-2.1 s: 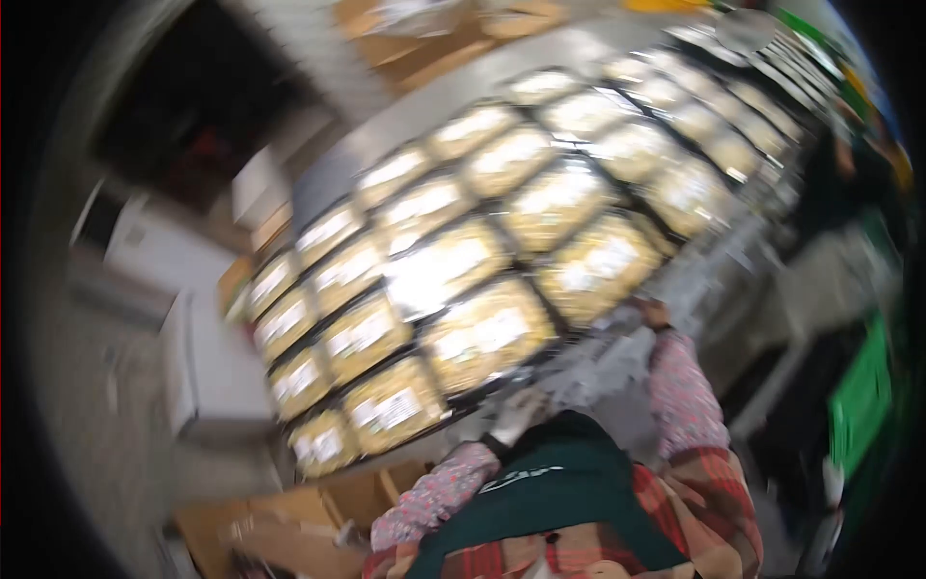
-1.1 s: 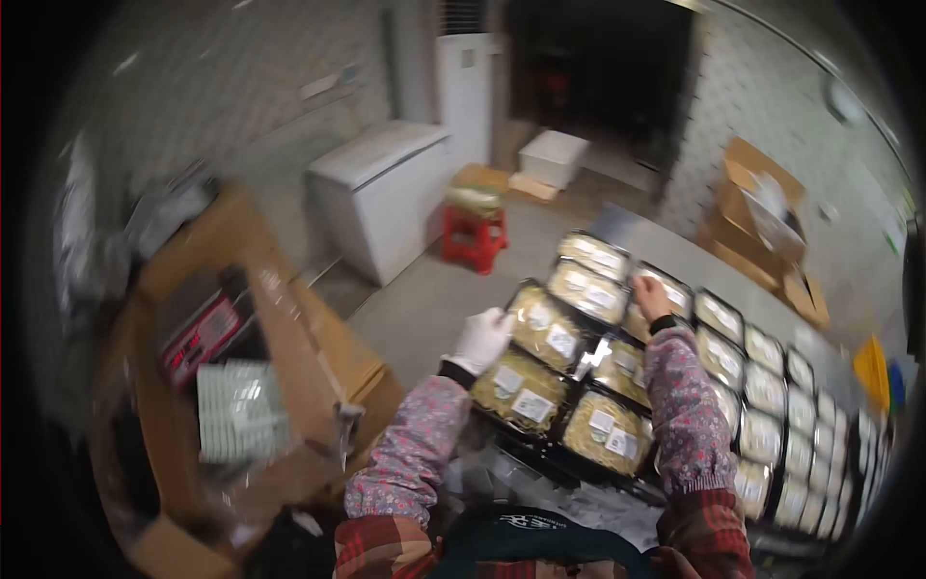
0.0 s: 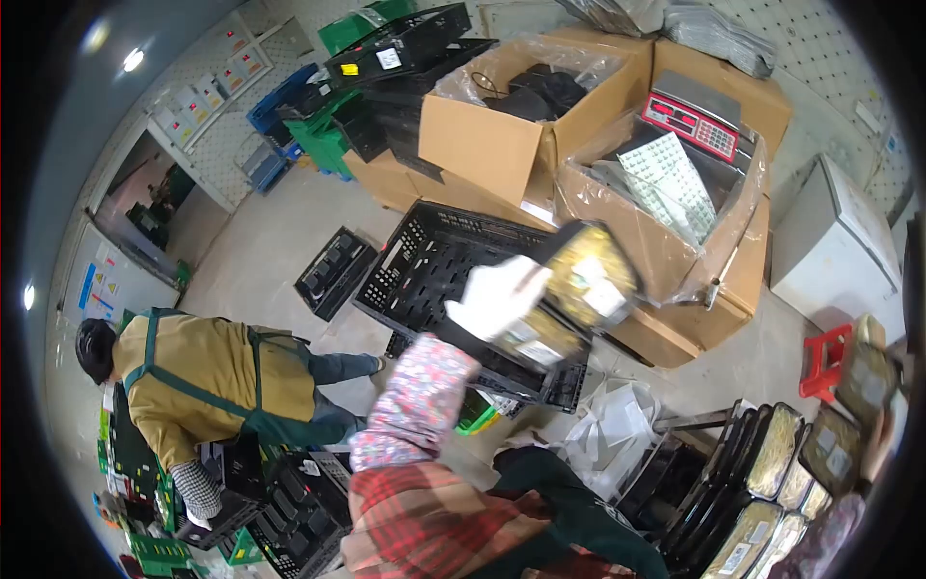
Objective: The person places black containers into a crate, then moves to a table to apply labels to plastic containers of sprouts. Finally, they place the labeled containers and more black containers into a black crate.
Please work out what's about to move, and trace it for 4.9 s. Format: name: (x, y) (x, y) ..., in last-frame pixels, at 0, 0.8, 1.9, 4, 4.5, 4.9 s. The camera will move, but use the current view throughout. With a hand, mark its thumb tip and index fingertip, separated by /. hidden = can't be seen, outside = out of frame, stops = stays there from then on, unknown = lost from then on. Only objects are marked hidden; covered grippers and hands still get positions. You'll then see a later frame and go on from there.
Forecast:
labeled black sprout container: (535, 336) (434, 243) hidden (439, 244) stops
labeled black sprout container: (590, 275) (472, 264) stops
labeled black sprout container: (832, 447) (544, 281) (551, 291) stops
labeled black sprout container: (867, 381) (515, 281) stops
labeled black sprout container: (774, 450) (774, 450) (774, 450) hidden (436, 299) (423, 243)
labeled black sprout container: (764, 550) (764, 550) (764, 550) hidden (456, 236) (456, 231)
labeled black sprout container: (785, 559) (785, 559) (785, 559) hidden (665, 396) (561, 262)
labeled black sprout container: (806, 567) (806, 567) (806, 567) hidden (683, 290) (506, 243)
left hand: (546, 277)/(541, 270) (437, 240)/(437, 219) (528, 238)/(528, 229) unknown
right hand: (878, 424)/(886, 410) (542, 243)/(548, 242) (707, 543)/(707, 540) unknown

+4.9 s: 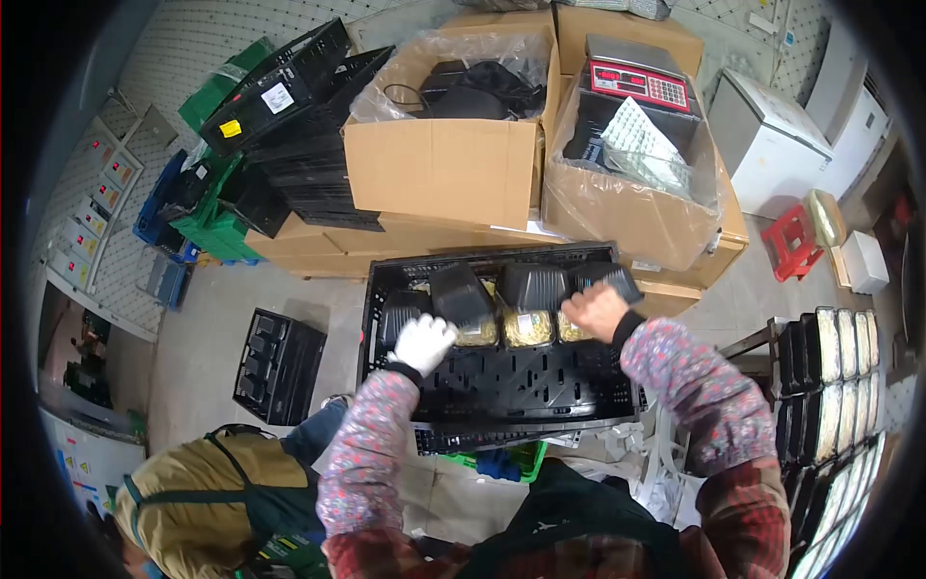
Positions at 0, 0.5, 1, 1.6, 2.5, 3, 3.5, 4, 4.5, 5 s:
labeled black sprout container: (402, 317) (405, 377) (409, 367) (414, 362) (394, 354) (374, 356) (349, 396) (350, 417) (358, 417) (358, 415)
labeled black sprout container: (605, 284) (577, 297) (577, 297) (577, 297) (577, 297) hidden hidden hidden hidden hidden
left hand: (447, 335)/(442, 334) (425, 371)/(425, 371) (429, 386)/(385, 349) (432, 381)/(386, 349) (408, 372)/(361, 346) (395, 364)/(360, 341) (378, 373)/(340, 358) (386, 398)/(368, 380) (397, 406)/(369, 385) (399, 406)/(368, 383)
right hand: (573, 315)/(578, 313) (549, 350)/(556, 349) (464, 337)/(463, 354) (483, 332)/(475, 352) (434, 311)/(433, 308) (432, 300)/(434, 296) (431, 290)/(428, 289) (429, 298)/(428, 295) (434, 293)/(434, 291) (440, 298)/(440, 291)

